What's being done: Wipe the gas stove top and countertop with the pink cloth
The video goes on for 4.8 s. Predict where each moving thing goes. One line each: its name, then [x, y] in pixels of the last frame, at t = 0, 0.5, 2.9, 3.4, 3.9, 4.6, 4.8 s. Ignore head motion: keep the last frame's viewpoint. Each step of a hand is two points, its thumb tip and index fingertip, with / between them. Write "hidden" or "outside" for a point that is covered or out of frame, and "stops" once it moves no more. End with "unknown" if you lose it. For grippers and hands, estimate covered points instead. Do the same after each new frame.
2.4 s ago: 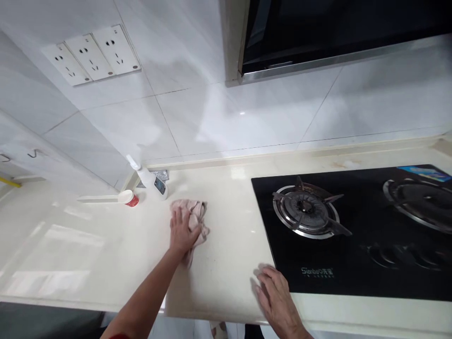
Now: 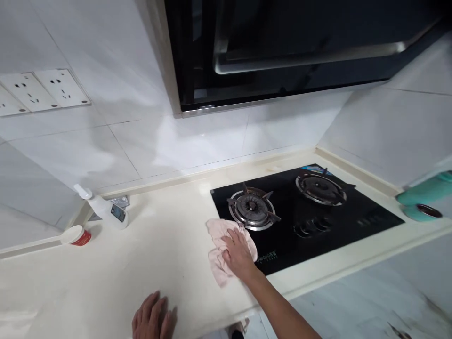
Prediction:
pink cloth: [230, 248] [272, 261] hidden [285, 197] [289, 206] [296, 220] [291, 210]
left hand: [166, 315]/[164, 302] [191, 305]/[192, 289] [233, 282]/[236, 266] [246, 240]/[243, 230] stops
right hand: [228, 251]/[222, 240] [270, 256]/[266, 246] unknown

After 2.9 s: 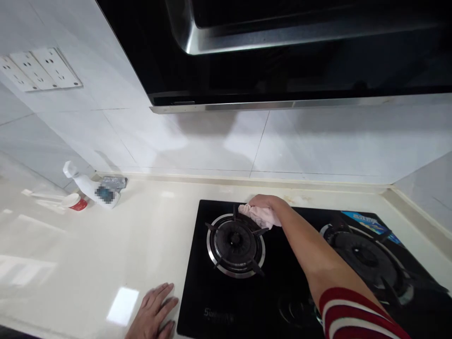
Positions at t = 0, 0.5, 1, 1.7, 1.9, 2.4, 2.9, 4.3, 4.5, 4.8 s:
pink cloth: hidden [287, 245] [287, 261] [287, 286] [289, 266] [271, 294] [237, 307] [285, 272] [285, 269] [321, 274]
left hand: [168, 317]/[178, 301] [205, 277]/[207, 263] [208, 272]/[208, 259] [208, 274]/[208, 260] [209, 274]/[208, 260] [207, 272]/[209, 261] [204, 269]/[207, 260] stops

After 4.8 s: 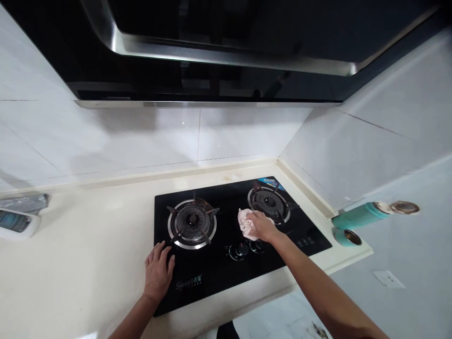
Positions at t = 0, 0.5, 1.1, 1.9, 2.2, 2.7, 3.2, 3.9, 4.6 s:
pink cloth: [251, 224] [240, 226] [226, 228] [275, 239] [271, 275] [299, 238] [262, 213] [232, 192] [256, 179]
left hand: [171, 256]/[170, 248] [171, 256]/[170, 248] [171, 256]/[171, 248] [171, 254]/[169, 247] [171, 253]/[169, 246] [211, 285]/[215, 280] [223, 274]/[223, 269] [222, 275]/[225, 268] [219, 279]/[220, 270]

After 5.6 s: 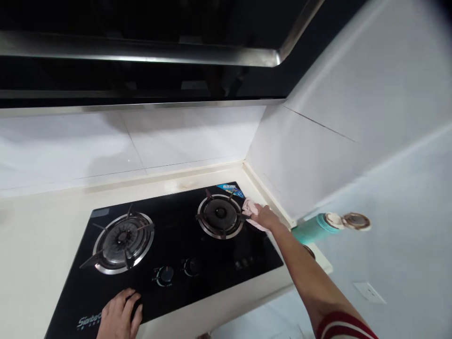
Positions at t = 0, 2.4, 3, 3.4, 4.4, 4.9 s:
pink cloth: [254, 213] [239, 193] [206, 193] [194, 194] [217, 184] [232, 190]
right hand: [251, 215]/[255, 205] [232, 192]/[232, 187] [202, 196]/[199, 193] [195, 211]/[191, 209] [209, 183]/[211, 176] [226, 190]/[226, 180]

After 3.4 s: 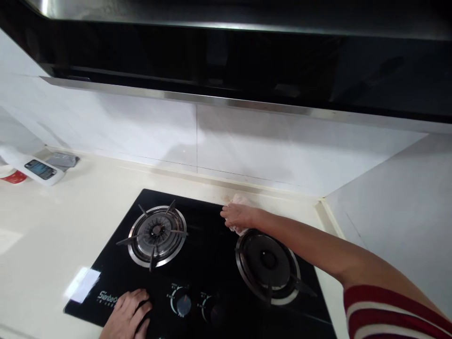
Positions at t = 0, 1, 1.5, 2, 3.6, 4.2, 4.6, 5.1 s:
pink cloth: [240, 213] [271, 210] [289, 226] [314, 270] outside outside outside outside
left hand: [144, 316]/[152, 307] [145, 315]/[151, 305] [146, 312]/[152, 304] [149, 312]/[153, 301] [151, 311]/[155, 298] [152, 311]/[156, 299] [150, 312]/[155, 301] [150, 312]/[154, 303]
right hand: [235, 233]/[231, 228] [261, 204]/[266, 196] [281, 222]/[284, 210] [312, 263]/[317, 251] outside outside outside outside/[249, 325]

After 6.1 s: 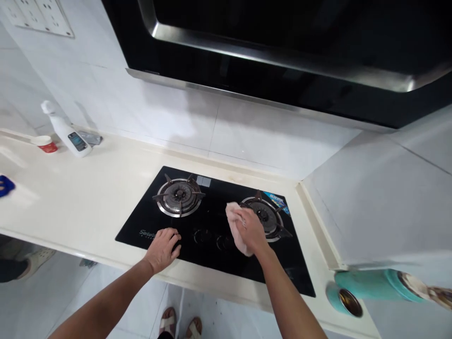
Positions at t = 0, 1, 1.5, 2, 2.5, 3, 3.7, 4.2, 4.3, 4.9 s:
pink cloth: [239, 227] [243, 261] [304, 322] [219, 279] [139, 261] [143, 292] [208, 292] [287, 313] [261, 303] [198, 261]
left hand: [178, 245]/[181, 241] [179, 246]/[181, 241] [180, 245]/[181, 240] [179, 245]/[183, 241] [103, 247]/[110, 241] [86, 238]/[94, 235] unknown
right hand: [238, 220]/[232, 212] [234, 277]/[237, 259] [311, 328]/[313, 309] [207, 291]/[216, 274] [123, 277]/[128, 262] [151, 284]/[165, 273] [220, 292]/[233, 305] [292, 308]/[299, 319] [264, 299]/[273, 309] [194, 255]/[206, 253]

